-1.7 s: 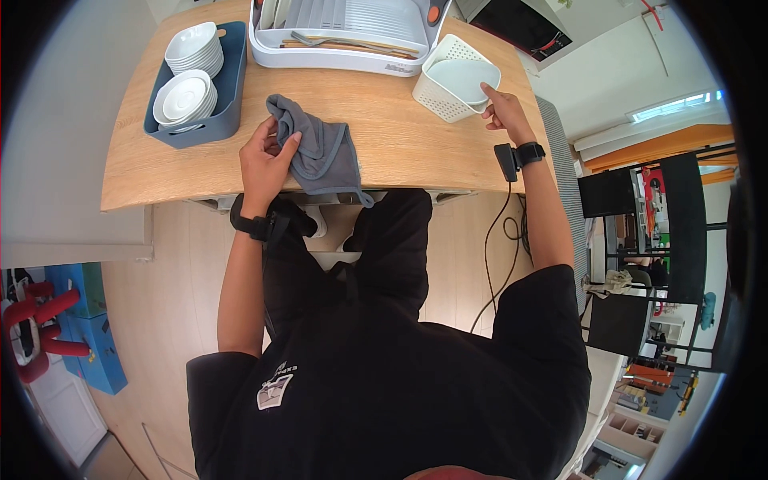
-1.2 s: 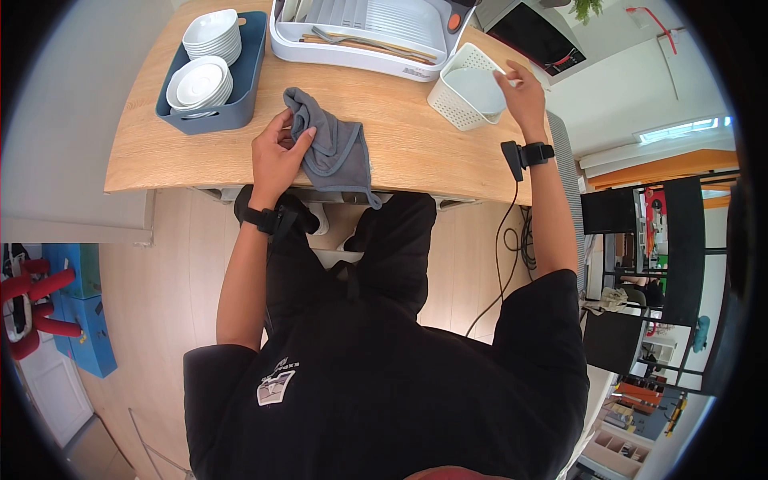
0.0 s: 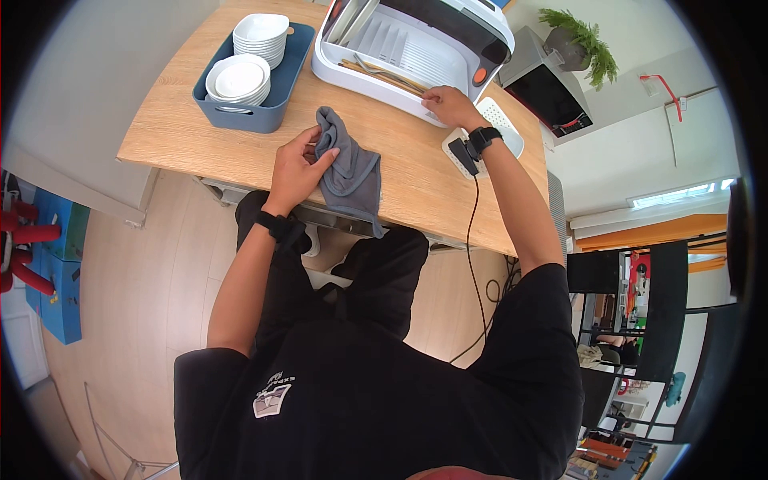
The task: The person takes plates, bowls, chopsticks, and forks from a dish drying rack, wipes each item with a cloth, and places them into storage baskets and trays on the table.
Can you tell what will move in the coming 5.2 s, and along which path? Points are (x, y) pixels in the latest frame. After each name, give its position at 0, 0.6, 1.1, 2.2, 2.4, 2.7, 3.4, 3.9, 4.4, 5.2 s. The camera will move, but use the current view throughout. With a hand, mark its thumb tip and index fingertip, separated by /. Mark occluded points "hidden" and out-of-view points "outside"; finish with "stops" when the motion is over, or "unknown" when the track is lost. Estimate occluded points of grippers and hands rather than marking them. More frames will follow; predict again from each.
pair of wooden chopsticks: hidden (391, 78) (392, 78) (400, 83) (404, 84) (412, 85) (440, 112) (416, 186) (419, 191) (365, 192)
right hand: (424, 102)/(425, 98) (425, 103)/(428, 102) (426, 104)/(426, 103) (439, 103)/(436, 96) (445, 101)/(442, 96) (458, 103)/(453, 98) (484, 146)/(481, 139) (449, 217)/(449, 217) (453, 228)/(451, 220) (367, 224)/(371, 211)

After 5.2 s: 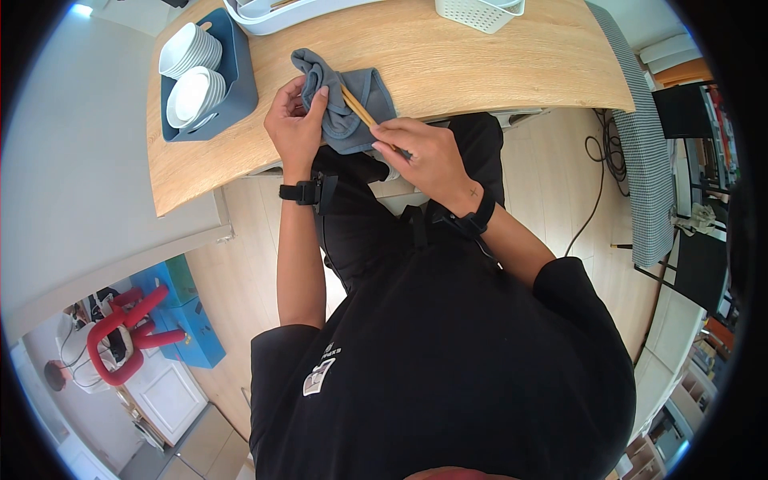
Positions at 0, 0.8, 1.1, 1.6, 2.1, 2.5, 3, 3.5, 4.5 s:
pair of wooden chopsticks: (361, 113) (386, 114) (374, 113) (369, 105) (371, 37) outside (363, 83) outside outside
right hand: (383, 144)/(380, 129) (437, 160)/(433, 146) (409, 155)/(404, 130) (406, 146)/(398, 127) (423, 83)/(414, 72) (403, 17)/(393, 12) (402, 97)/(394, 88) outside outside

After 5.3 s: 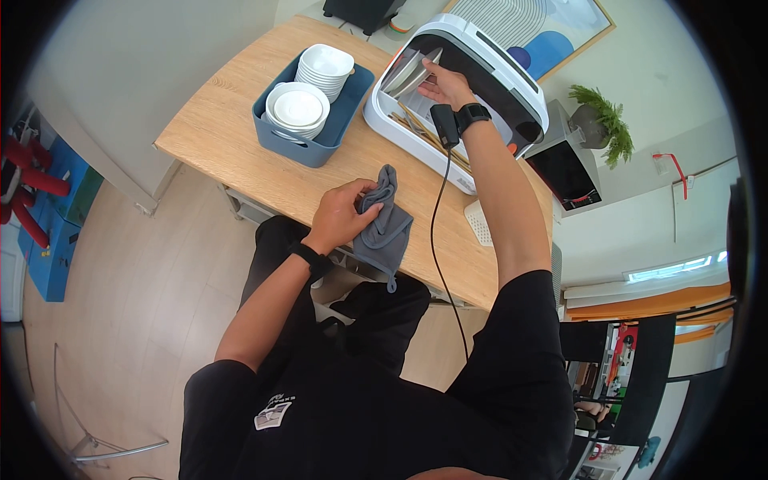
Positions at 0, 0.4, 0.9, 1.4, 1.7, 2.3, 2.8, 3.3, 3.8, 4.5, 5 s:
gray cloth: (384, 228) (383, 229) (381, 218) (399, 235) (438, 256) (445, 283) (429, 255) (447, 287) (436, 292) (454, 280) (444, 295)
white round plate: (418, 73) (425, 76) (468, 170) (438, 281) (430, 282) (443, 275) (433, 285) (430, 280) (430, 281) (425, 297) (443, 287)
left hand: (378, 207)/(374, 187) (379, 207)/(374, 187) (374, 196)/(367, 174) (397, 226)/(400, 205) (422, 261)/(439, 251) (429, 292)/(449, 287) (412, 262)/(429, 256) (434, 295)/(451, 290) (425, 306)/(445, 302) (442, 290)/(459, 290) (442, 332)/(457, 335)
right hand: (423, 59)/(422, 69) (445, 68)/(442, 72) (502, 191)/(492, 177) (458, 314)/(453, 295) (430, 317)/(436, 299) (442, 308)/(446, 291) (446, 315)/(442, 295) (446, 311)/(435, 292) (458, 310)/(444, 291) (455, 326)/(437, 299) (477, 322)/(454, 297)

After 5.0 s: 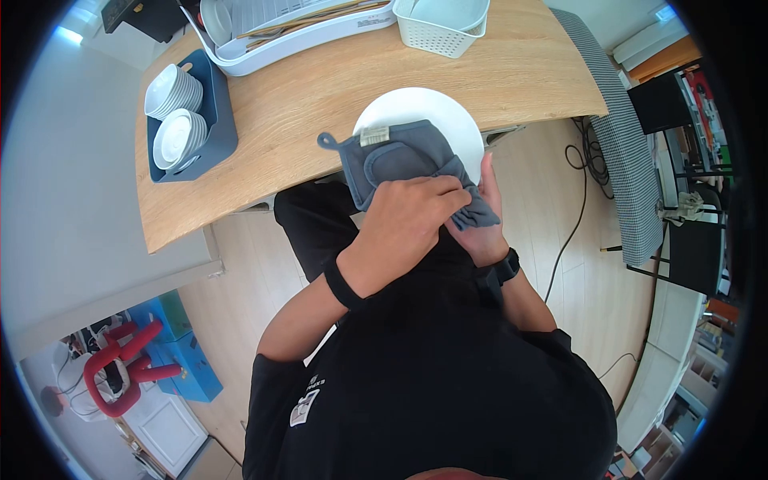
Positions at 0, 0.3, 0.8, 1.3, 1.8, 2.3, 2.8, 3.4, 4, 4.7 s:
gray cloth: (408, 162) (394, 151) (362, 141) (391, 149) (437, 171) (462, 206) (491, 233) (442, 174) (477, 230) (450, 197)
white round plate: (419, 146) (435, 138) (445, 155) (446, 194) (434, 237) (530, 202) (549, 170) (456, 241) (564, 200) (481, 226)
left hand: (440, 206)/(462, 197) (414, 194)/(438, 183) (354, 144)/(345, 119) (391, 164)/(386, 134) (429, 203)/(436, 171) (449, 222)/(460, 196) (445, 240)/(475, 223) (434, 198)/(432, 161) (458, 236)/(474, 214) (436, 211)/(440, 175)
right hand: (496, 156)/(439, 147) (506, 147)/(462, 129) (515, 142)/(477, 128) (490, 152)/(481, 150) (458, 204)/(464, 186) (545, 147)/(524, 128) (553, 139)/(536, 130) (480, 180)/(482, 170) (549, 140)/(539, 129) (501, 152)/(490, 154)

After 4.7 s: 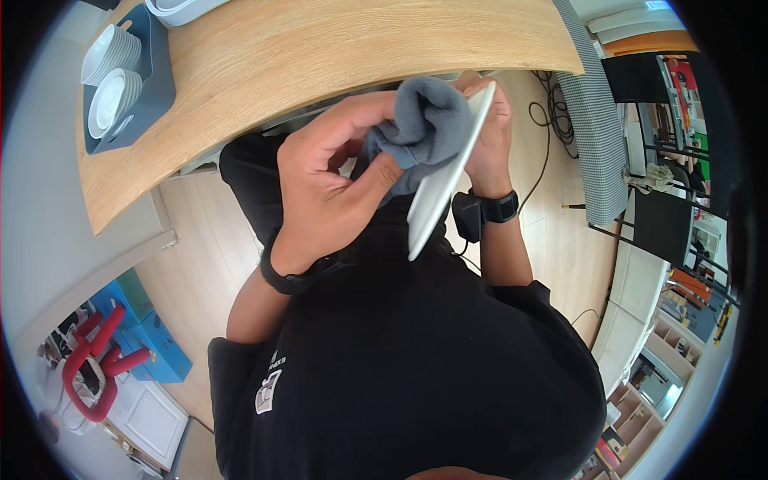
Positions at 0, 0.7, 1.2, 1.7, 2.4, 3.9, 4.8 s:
gray cloth: (420, 132) (403, 101) (413, 103) (403, 94) (369, 106) (340, 139) (375, 144)
white round plate: (451, 170) (376, 197) (377, 188) (398, 149) (421, 141) (412, 126) (377, 151)
left hand: (402, 149)/(408, 105) (376, 139)/(382, 102) (402, 138)/(412, 104) (397, 159)/(407, 126) (361, 135)/(364, 89) (350, 136)/(346, 109) (369, 175)/(401, 151)
right hand: (477, 90)/(463, 92) (392, 151)/(430, 139) (400, 148)/(440, 137) (442, 93)/(465, 104) (460, 85)/(478, 102) (475, 103)/(453, 105) (446, 127)/(412, 123)

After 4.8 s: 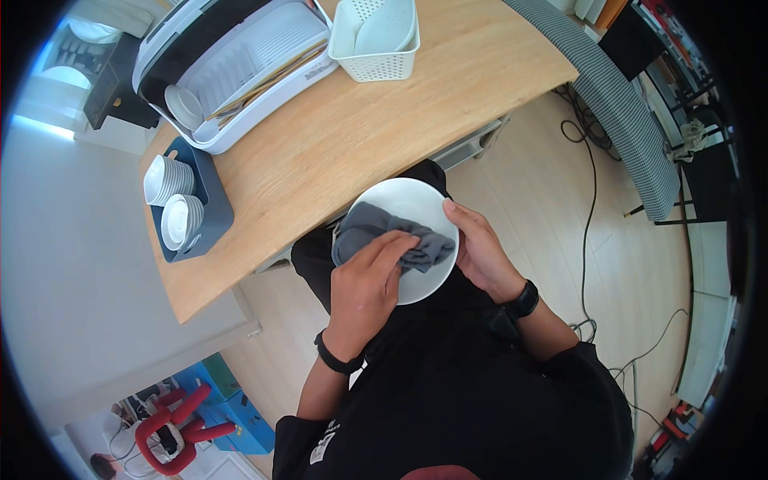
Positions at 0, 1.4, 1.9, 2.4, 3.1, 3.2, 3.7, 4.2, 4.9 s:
gray cloth: (390, 238) (280, 202) (280, 201) (282, 200) (283, 201) (283, 202) (280, 202) (279, 204) (273, 203)
white round plate: (400, 240) (354, 17) (352, 22) (360, 23) (364, 32) (363, 32) (364, 31) (214, 63) (214, 63)
left hand: (393, 264)/(411, 239) (246, 200)/(236, 193) stops
right hand: (451, 202)/(425, 206) outside outside outside/(400, 0) (411, 5)/(419, 4) (411, 4)/(418, 4) (417, 3)/(422, 2) (206, 51)/(217, 46) unknown

